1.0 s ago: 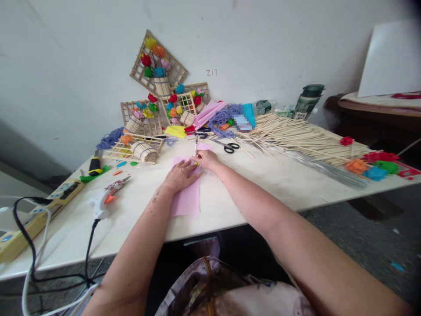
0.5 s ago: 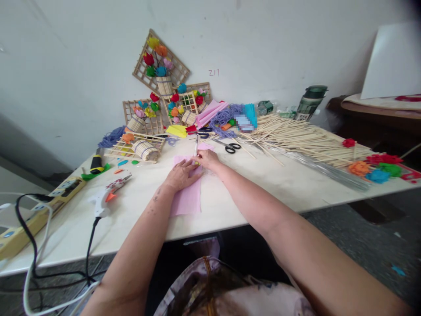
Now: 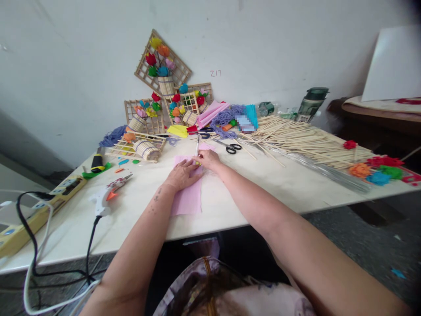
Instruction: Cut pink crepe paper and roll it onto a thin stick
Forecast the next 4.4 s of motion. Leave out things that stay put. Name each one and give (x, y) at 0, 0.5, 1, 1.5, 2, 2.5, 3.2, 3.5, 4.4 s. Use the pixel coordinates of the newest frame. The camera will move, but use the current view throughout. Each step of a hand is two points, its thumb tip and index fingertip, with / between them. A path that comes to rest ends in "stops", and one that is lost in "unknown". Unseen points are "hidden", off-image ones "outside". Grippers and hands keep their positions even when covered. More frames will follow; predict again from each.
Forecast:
left hand: (201, 175)/(200, 166) (201, 175)/(200, 167) (200, 175)/(199, 167) (200, 175)/(199, 166) (200, 175)/(199, 166) (200, 173)/(197, 162) (197, 168)/(197, 165) (196, 167)/(197, 168) (189, 166)/(192, 166)

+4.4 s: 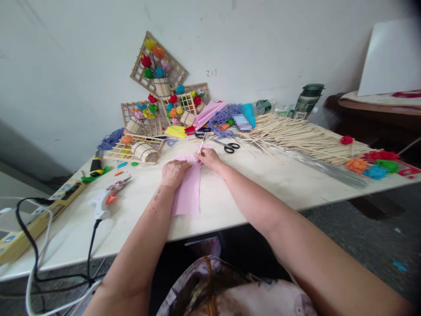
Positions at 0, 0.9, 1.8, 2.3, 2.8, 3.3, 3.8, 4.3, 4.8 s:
left hand: (187, 167)/(191, 166) (188, 167)/(191, 165) (191, 169)/(192, 166) (192, 169)/(193, 165) (195, 170)/(192, 166) (197, 173)/(191, 165) stops

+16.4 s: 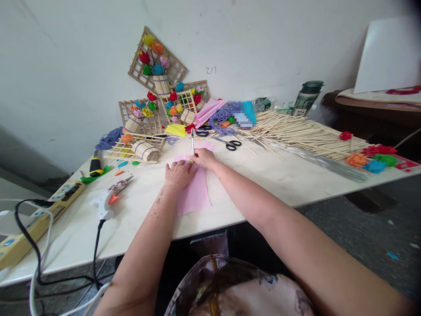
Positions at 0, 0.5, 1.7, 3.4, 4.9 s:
left hand: (197, 167)/(193, 164) (197, 168)/(192, 165) (193, 167)/(189, 164) (189, 167)/(187, 163) (190, 167)/(184, 160)

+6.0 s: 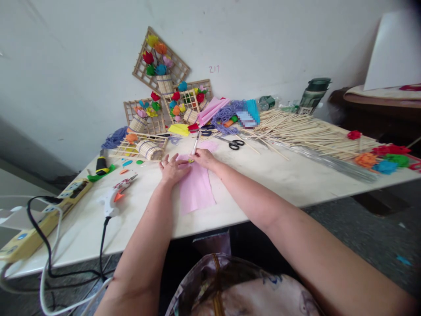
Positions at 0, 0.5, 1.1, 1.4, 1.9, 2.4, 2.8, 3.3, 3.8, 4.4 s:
left hand: (190, 167)/(188, 162) (189, 167)/(184, 163) (186, 164)/(183, 163) (183, 163)/(182, 163) (181, 165)/(182, 163) (180, 165)/(179, 163) (187, 165)/(183, 165) (186, 165)/(184, 164) (186, 165)/(185, 164) (186, 166)/(188, 165)

